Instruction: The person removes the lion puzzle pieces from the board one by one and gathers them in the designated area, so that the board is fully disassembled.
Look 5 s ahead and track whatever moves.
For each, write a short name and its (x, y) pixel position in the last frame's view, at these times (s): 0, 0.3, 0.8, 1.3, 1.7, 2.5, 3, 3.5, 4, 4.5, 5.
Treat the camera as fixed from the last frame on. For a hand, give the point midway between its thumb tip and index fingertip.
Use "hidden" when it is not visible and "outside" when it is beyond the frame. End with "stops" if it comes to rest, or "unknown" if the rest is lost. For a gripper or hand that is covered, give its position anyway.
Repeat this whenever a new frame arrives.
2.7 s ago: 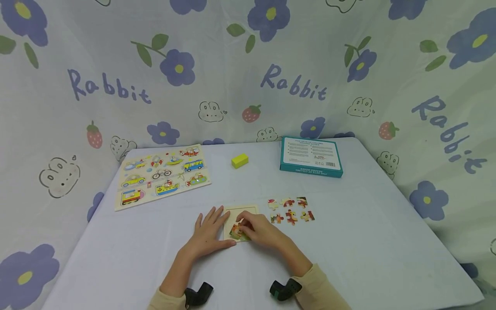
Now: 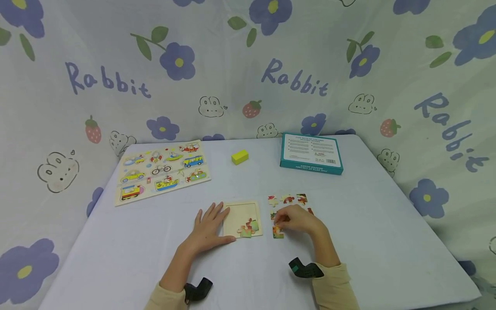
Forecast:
light green and orange puzzle piece: (245, 232) (245, 232) (245, 232) (245, 232) (244, 230) (244, 231) (245, 232) (247, 233) (254, 233) (265, 231) (276, 228)
right hand: (273, 229) (273, 227) (265, 221) (244, 227) (237, 232) (236, 236) (237, 237) (239, 237) (246, 235) (256, 232) (268, 228)

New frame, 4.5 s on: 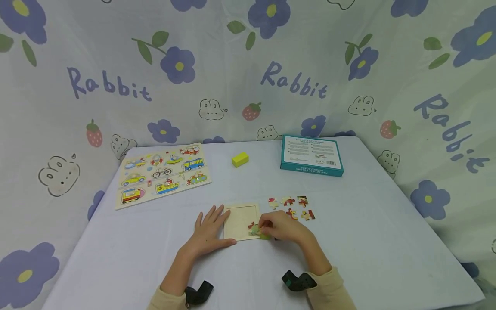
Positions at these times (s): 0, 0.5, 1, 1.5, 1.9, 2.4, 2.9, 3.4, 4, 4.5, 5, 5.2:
light green and orange puzzle piece: (265, 233) (276, 230) (287, 228) (295, 229) (299, 232) stops
right hand: (257, 234) (269, 230) (280, 227) (288, 230) (290, 230) (289, 228) (277, 225) (261, 225) (246, 230) stops

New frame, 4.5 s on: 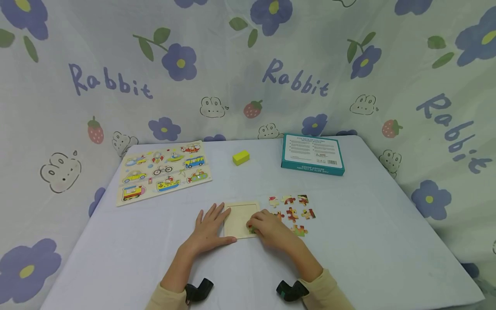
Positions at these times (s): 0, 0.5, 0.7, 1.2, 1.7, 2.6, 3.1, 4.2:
green and red puzzle piece: (253, 227) (253, 228) (253, 228) (256, 227) (273, 220) (301, 222) (310, 227) (315, 231)
right hand: (246, 231) (246, 231) (246, 229) (249, 228) (268, 220) (296, 217) (305, 222) (311, 223)

